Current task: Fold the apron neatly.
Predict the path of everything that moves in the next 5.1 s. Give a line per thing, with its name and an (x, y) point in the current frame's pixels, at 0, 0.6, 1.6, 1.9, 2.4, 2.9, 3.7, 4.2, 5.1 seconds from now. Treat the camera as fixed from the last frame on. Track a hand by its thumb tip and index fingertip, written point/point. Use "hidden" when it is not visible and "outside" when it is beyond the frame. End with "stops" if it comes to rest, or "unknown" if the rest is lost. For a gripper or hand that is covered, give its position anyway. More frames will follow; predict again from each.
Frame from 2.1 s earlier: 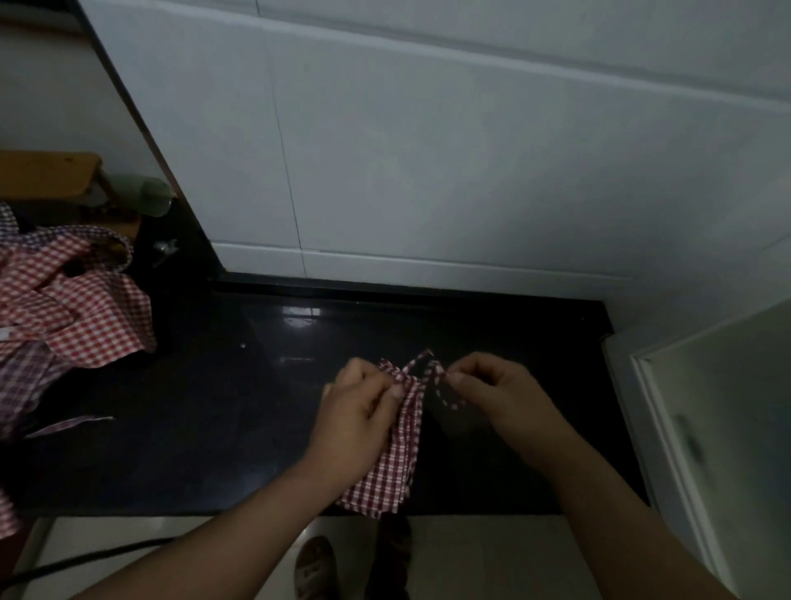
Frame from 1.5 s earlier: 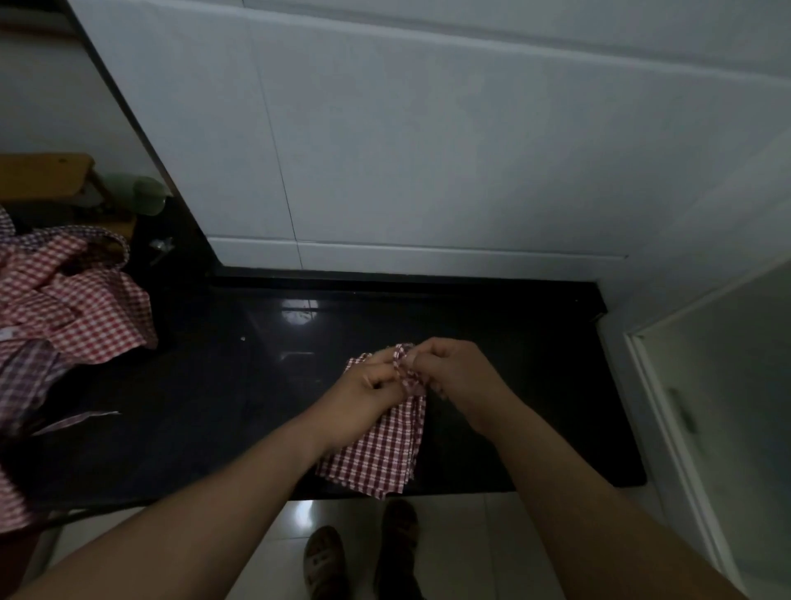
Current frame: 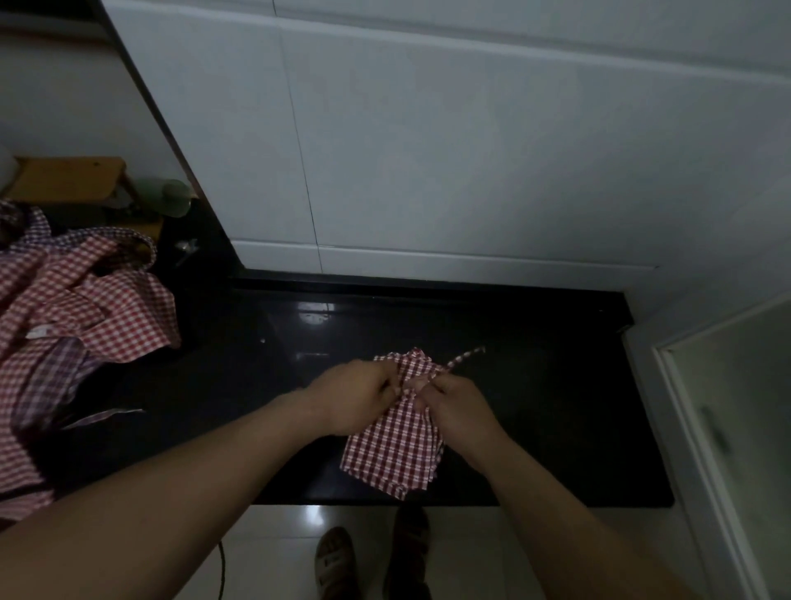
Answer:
dark red plaid apron: (397, 426) (398, 426) (414, 402) (411, 407) (414, 378) (432, 395) (436, 403) stops
left hand: (400, 388)/(391, 397) (406, 387)/(403, 391) (378, 369)/(358, 374) (417, 366)/(405, 385) (438, 327)/(412, 342) (446, 308)/(429, 323) (413, 387)/(413, 393) (416, 386)/(412, 398) (410, 391)/(411, 398)
right hand: (416, 381)/(411, 405) (418, 389)/(409, 382) (449, 369)/(448, 369) (432, 349)/(422, 354) (433, 360)/(422, 365) (408, 388)/(398, 396) (418, 383)/(417, 387) (422, 403)/(415, 390) (408, 399)/(417, 412)

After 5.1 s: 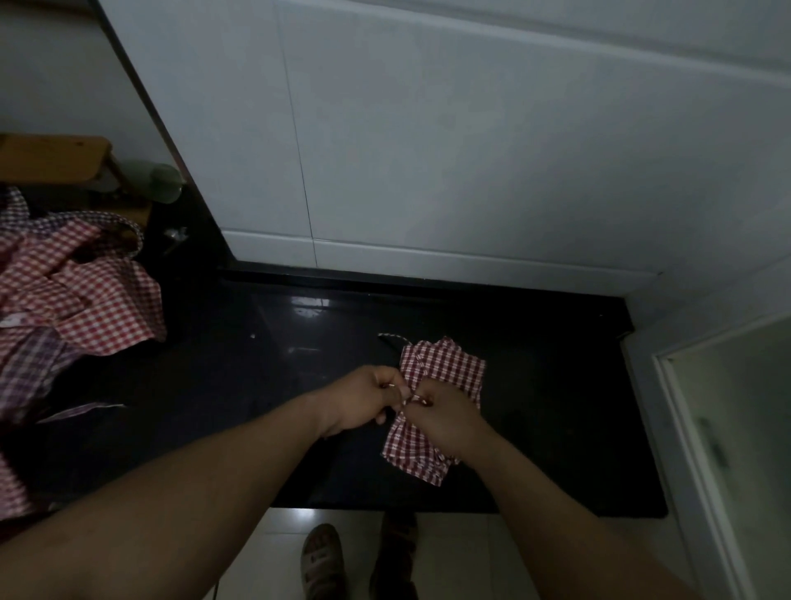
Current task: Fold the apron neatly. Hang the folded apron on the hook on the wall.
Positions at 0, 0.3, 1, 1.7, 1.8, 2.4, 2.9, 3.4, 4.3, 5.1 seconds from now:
dark red plaid apron: (433, 406) (433, 408) (443, 408) (411, 361) (407, 330) (365, 310) (355, 312) (405, 330) (472, 189) (645, 57)
left hand: (403, 393)/(405, 401) (407, 392)/(402, 403) (401, 393)/(394, 405) (399, 347)/(401, 323) (384, 318)/(375, 275) (327, 345)/(352, 303) (316, 305)/(296, 293) (371, 314)/(363, 305) (465, 96)/outside (680, 23)/(611, 37)
right hand: (401, 402)/(410, 415) (421, 401)/(413, 394) (456, 433)/(463, 427) (418, 367)/(415, 368) (408, 349)/(399, 362) (386, 335)/(386, 334) (392, 308)/(388, 321) (446, 330)/(467, 312) (516, 115)/(528, 140) outside

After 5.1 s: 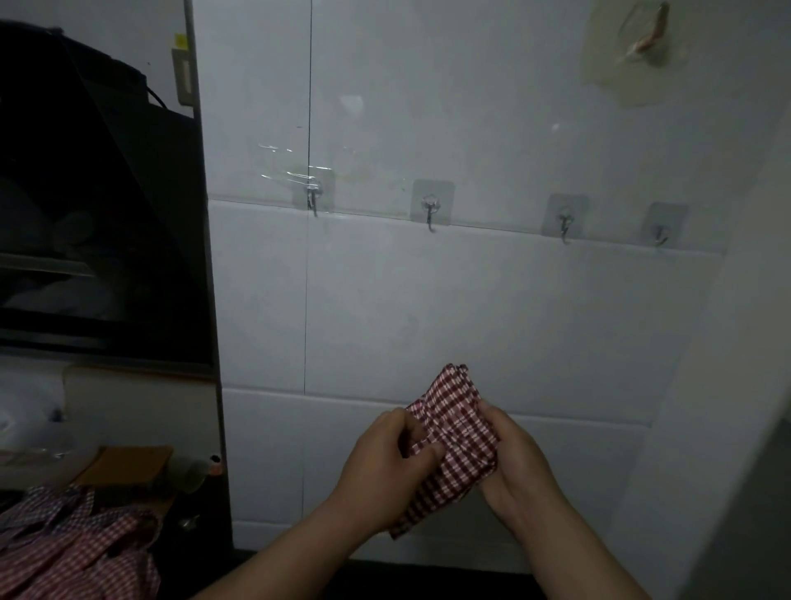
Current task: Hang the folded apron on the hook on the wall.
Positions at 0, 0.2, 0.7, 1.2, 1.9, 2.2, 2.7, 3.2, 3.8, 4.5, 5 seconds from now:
dark red plaid apron: (445, 445) (444, 435) (439, 438) (432, 410) (424, 426) (412, 395) (373, 378) (297, 353) (295, 317) (302, 327) (299, 331)
left hand: (443, 443)/(422, 447) (443, 414)/(438, 424) (400, 408)/(374, 394) (418, 455)/(425, 428) (464, 347)/(444, 352) (436, 286)/(428, 303) (383, 250)/(376, 268) (314, 231)/(314, 243) (301, 192)/(294, 210) (277, 259)/(278, 264) (278, 294)/(245, 267)
right hand: (474, 407)/(452, 408) (476, 401)/(452, 398) (477, 411)/(457, 396) (458, 392)/(424, 401) (436, 368)/(424, 368) (425, 339)/(418, 330) (376, 320)/(377, 314) (314, 244)/(307, 265) (323, 199)/(317, 226) (312, 218)/(312, 229) (313, 278)/(334, 293)

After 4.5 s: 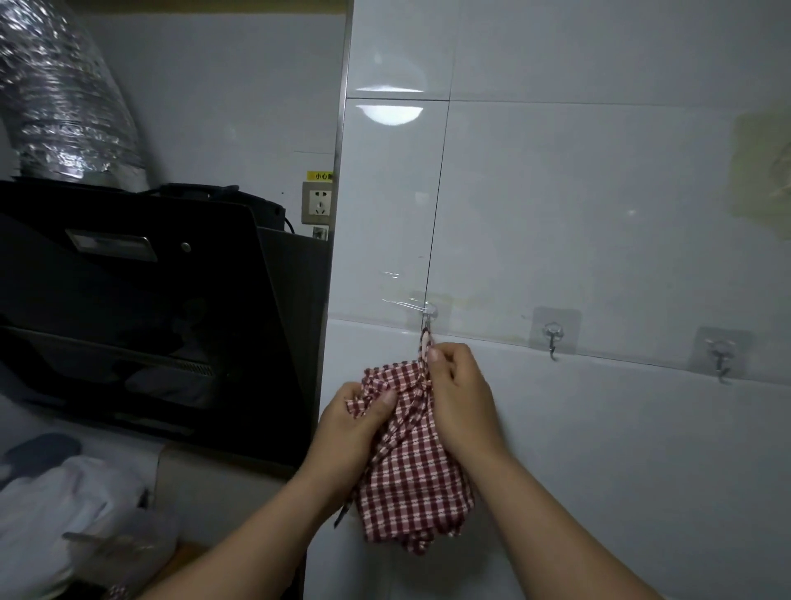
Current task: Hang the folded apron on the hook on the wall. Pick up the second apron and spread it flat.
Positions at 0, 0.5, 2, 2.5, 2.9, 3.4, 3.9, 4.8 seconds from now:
left hand: (395, 389)/(390, 388) (391, 423)/(355, 387) outside outside outside outside outside outside
right hand: (432, 348)/(428, 356) (427, 407)/(447, 423) outside outside outside outside outside outside

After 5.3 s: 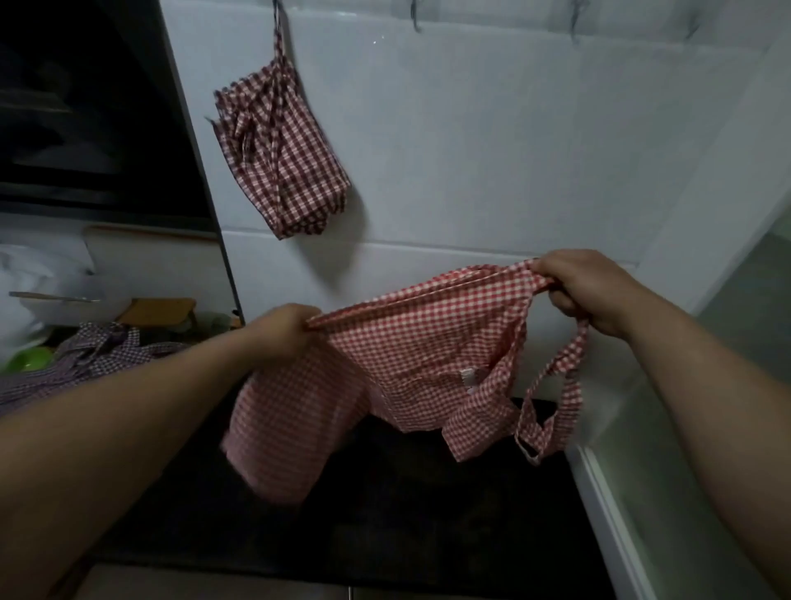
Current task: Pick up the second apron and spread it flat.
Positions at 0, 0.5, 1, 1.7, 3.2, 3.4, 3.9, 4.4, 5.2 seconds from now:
red and white gingham apron: (402, 359) (388, 310) (358, 498) (363, 498) (346, 493) (351, 493) (364, 484) (365, 467) (341, 487)
left hand: (325, 330)/(320, 342) (274, 268)/(275, 260) (286, 556)/(308, 513) (399, 532)/(419, 495) (415, 567)/(421, 560) (401, 537)/(415, 500) (465, 496)/(471, 464) (468, 451)/(460, 453) (340, 444)/(341, 462)
right hand: (534, 263)/(552, 277) (604, 269)/(586, 262) (509, 539)/(509, 522) (514, 562)/(501, 549) (507, 584)/(511, 591) (534, 528)/(543, 537) (524, 493)/(537, 483) (535, 423)/(533, 411) (462, 463)/(469, 443)

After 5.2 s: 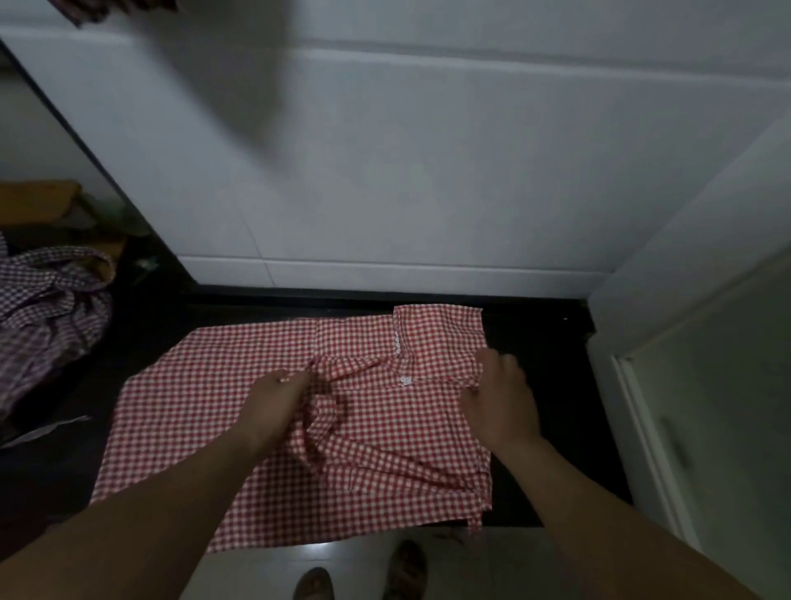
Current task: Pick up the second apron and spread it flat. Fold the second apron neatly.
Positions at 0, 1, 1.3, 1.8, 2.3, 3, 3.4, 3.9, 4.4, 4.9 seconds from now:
red and white gingham apron: (315, 427) (317, 426) (326, 423) (300, 438) (370, 419) (391, 421) (408, 417) (461, 429) (463, 428) (440, 414)
left hand: (310, 375)/(314, 396) (270, 430)/(264, 378) (151, 469)/(80, 459) (138, 455)/(151, 431) (386, 407)/(396, 387) (343, 451)/(328, 402) (374, 393)/(368, 374) (435, 400)/(443, 384) (424, 365)/(406, 364) (422, 373)/(411, 371)
right hand: (468, 387)/(477, 361) (377, 405)/(380, 381) (264, 462)/(273, 422) (246, 456)/(271, 425) (392, 376)/(402, 379) (431, 420)/(434, 410) (394, 451)/(390, 419) (478, 409)/(467, 406) (476, 406)/(467, 397) (475, 387)/(464, 389)

